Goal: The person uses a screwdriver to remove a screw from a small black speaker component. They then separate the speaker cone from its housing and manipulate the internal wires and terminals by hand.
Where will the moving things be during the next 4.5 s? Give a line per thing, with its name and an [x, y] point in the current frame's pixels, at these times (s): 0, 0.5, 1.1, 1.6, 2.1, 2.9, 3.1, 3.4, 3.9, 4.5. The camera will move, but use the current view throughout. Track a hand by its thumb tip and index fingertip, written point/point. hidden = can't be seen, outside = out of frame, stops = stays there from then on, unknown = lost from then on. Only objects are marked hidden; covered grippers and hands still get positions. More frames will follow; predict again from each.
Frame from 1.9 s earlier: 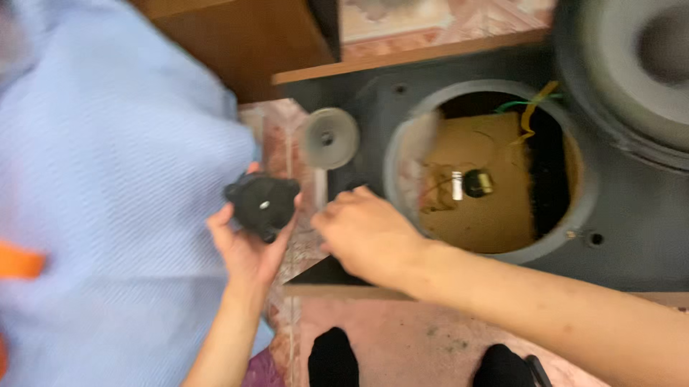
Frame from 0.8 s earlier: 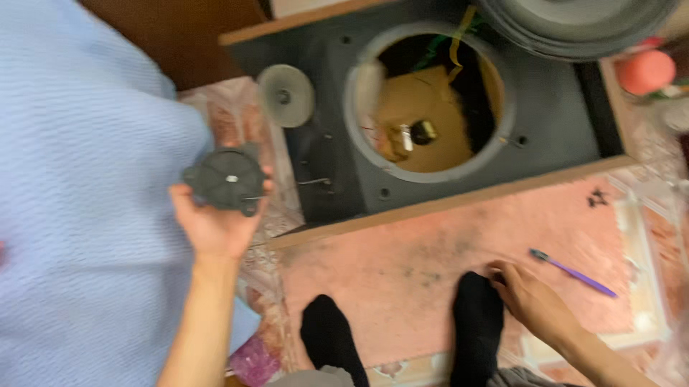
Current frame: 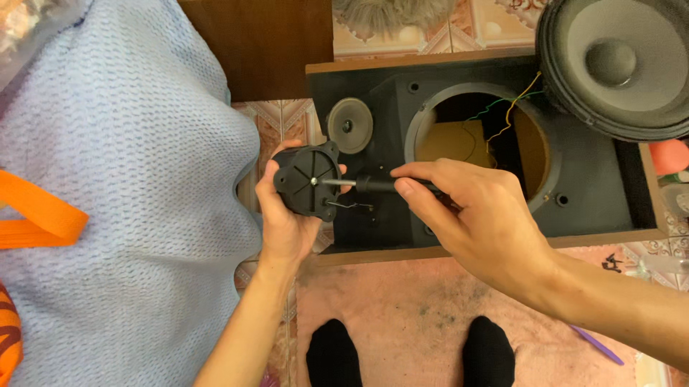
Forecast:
black-handled screwdriver: [385, 185] [379, 188] [388, 187] [387, 190] [386, 198] [377, 188] [374, 182] stops
left hand: [273, 162]/[301, 148] [274, 165]/[301, 147] [289, 172]/[293, 149] [301, 181]/[293, 153] [293, 186]/[295, 158] [283, 170]/[297, 152] [281, 169]/[291, 148] [278, 167]/[293, 149] [271, 171]/[288, 151] [276, 172]/[294, 156]
right hand: [407, 188]/[395, 177] [404, 188]/[396, 183] [414, 166]/[430, 236] [411, 168]/[444, 239] [397, 174]/[376, 219] [366, 220]/[354, 178] [370, 177]/[368, 186] [373, 159]/[396, 204] [370, 190]/[363, 182] [361, 172]/[364, 184]

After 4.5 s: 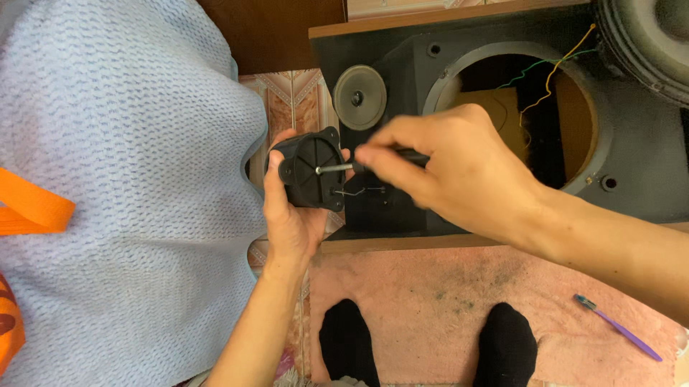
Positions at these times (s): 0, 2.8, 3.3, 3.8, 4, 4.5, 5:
black plastic speaker housing: [309, 169] [284, 179] [305, 185] [302, 171] [302, 172] [322, 179] [329, 183]
black-handled screwdriver: [379, 162] hidden [524, 334] stops
small silver screw: [319, 170] [618, 289] hidden hidden hidden hidden hidden
left hand: [274, 155]/[296, 136] [257, 171]/[270, 151] [291, 152]/[302, 156] [266, 149]/[288, 143] [261, 146]/[287, 134] [270, 157]/[279, 129] [256, 175]/[269, 137]
right hand: [364, 156]/[369, 169] [629, 308]/[625, 310] [467, 344]/[464, 295] [285, 213]/[270, 146] [294, 211]/[265, 136] [316, 225]/[296, 146] [322, 230]/[299, 143]

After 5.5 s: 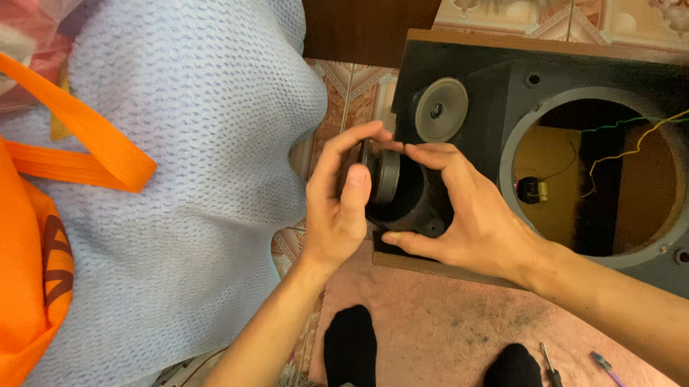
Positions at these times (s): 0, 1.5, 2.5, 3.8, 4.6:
black plastic speaker housing: [412, 193] [353, 170] [355, 185] [368, 185] [369, 184]
small speaker driver with numbered magnet: [379, 175] [314, 157] [315, 162] [321, 167] [320, 166]
thin grey speaker wire: [403, 206] [403, 206] [372, 207] [389, 203] [408, 205]
left hand: [359, 166]/[377, 130] [291, 145]/[319, 128] [325, 158]/[315, 133] [332, 151]/[334, 148] [342, 154]/[350, 149]
right hand: [391, 246]/[411, 149] [424, 175]/[412, 157] [382, 214]/[376, 219] [395, 207]/[395, 203] [402, 215]/[406, 192]

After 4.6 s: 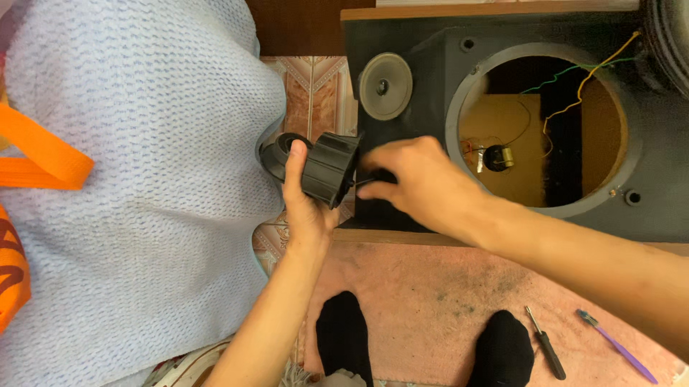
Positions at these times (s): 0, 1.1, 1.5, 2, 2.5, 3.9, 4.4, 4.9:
black plastic speaker housing: [331, 169] [356, 166] [358, 166] [369, 180] [366, 181] [333, 163] [338, 162] [340, 166]
small speaker driver with numbered magnet: [280, 157] [282, 138] [285, 135] [285, 146] [285, 140] [282, 143] [280, 143] [296, 137]
thin grey speaker wire: [361, 182] [326, 179] [326, 179] [326, 179] [326, 179] [359, 179] [360, 180] [357, 186]
left hand: [298, 142]/[309, 138] [257, 129]/[258, 103] [262, 128]/[262, 99] [265, 138]/[263, 103] [252, 143]/[261, 102] [239, 140]/[301, 123] [240, 139]/[299, 122] [263, 115]/[314, 105]
right hand: [359, 193]/[362, 170] [373, 209]/[347, 143] [373, 211]/[366, 152] [390, 218]/[348, 138] [409, 230]/[380, 99] [370, 177]/[376, 187] [366, 184]/[371, 191] [367, 187]/[375, 192]

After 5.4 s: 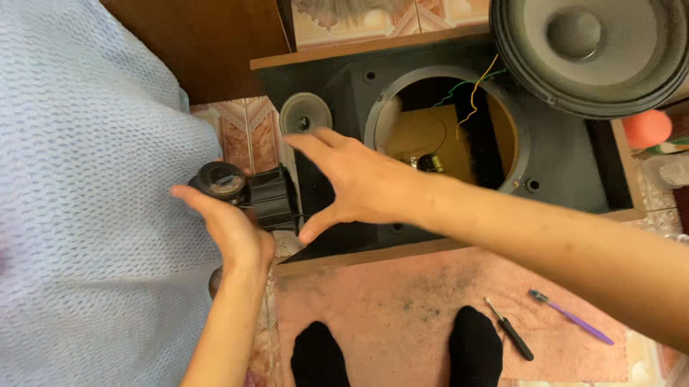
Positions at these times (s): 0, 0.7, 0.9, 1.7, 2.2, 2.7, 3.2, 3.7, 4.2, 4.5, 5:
black plastic speaker housing: [272, 199] [304, 195] [305, 196] [291, 192] [295, 224] stops
small speaker driver with numbered magnet: [220, 185] [256, 169] [244, 173] [237, 197] [253, 187] [254, 189] [249, 206] [251, 206] [249, 209] [258, 216] [267, 215]
thin grey speaker wire: [308, 215] [311, 215] [311, 215] [311, 215] [311, 215] [311, 215] [351, 201] [348, 204] [335, 208] [336, 211] [322, 213]
left hand: [174, 186]/[229, 165] [211, 167]/[259, 138] [200, 169]/[242, 139] [205, 196]/[225, 166] [205, 178]/[275, 162] [217, 192]/[253, 181] [277, 259]/[233, 199] [300, 247]/[231, 198] [283, 267]/[232, 203] [286, 282]/[236, 208] [311, 257]/[244, 201]
right hand: [303, 245]/[292, 157] [345, 158]/[348, 142] [299, 247]/[271, 162] [311, 234]/[310, 174] [323, 205]/[321, 178] [306, 205]/[300, 178] [309, 212]/[318, 201] [309, 204]/[324, 209] [304, 216]/[319, 212] [309, 220]/[313, 209] [322, 214]/[324, 215]

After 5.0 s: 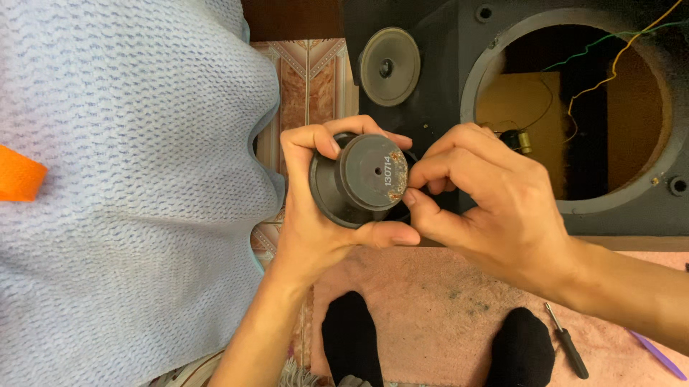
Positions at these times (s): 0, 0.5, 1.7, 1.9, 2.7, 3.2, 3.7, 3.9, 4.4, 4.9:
small speaker driver with numbered magnet: [363, 177] [334, 163] [342, 160] [343, 161] [357, 158] [359, 146] [383, 124] [379, 129] [378, 135] [377, 135]
thin grey speaker wire: [397, 183] [389, 184] [390, 186] [390, 187] [395, 191] [399, 160] [428, 170] [421, 179] [417, 183] [417, 184]
left hand: [414, 241]/[334, 156] [343, 230]/[320, 148] [329, 231]/[330, 149] [332, 230]/[332, 151] [335, 200]/[354, 154] [359, 165]/[336, 155] [370, 138]/[349, 143] [361, 136]/[354, 126] stops
right hand: [412, 186]/[416, 188] [408, 168]/[398, 164] [390, 172]/[386, 174] [392, 174]/[386, 178] [410, 182]/[396, 177] [405, 173]/[396, 158] [436, 137]/[427, 157] [425, 158]/[422, 159] [425, 168]/[418, 171] [422, 169]/[417, 172]

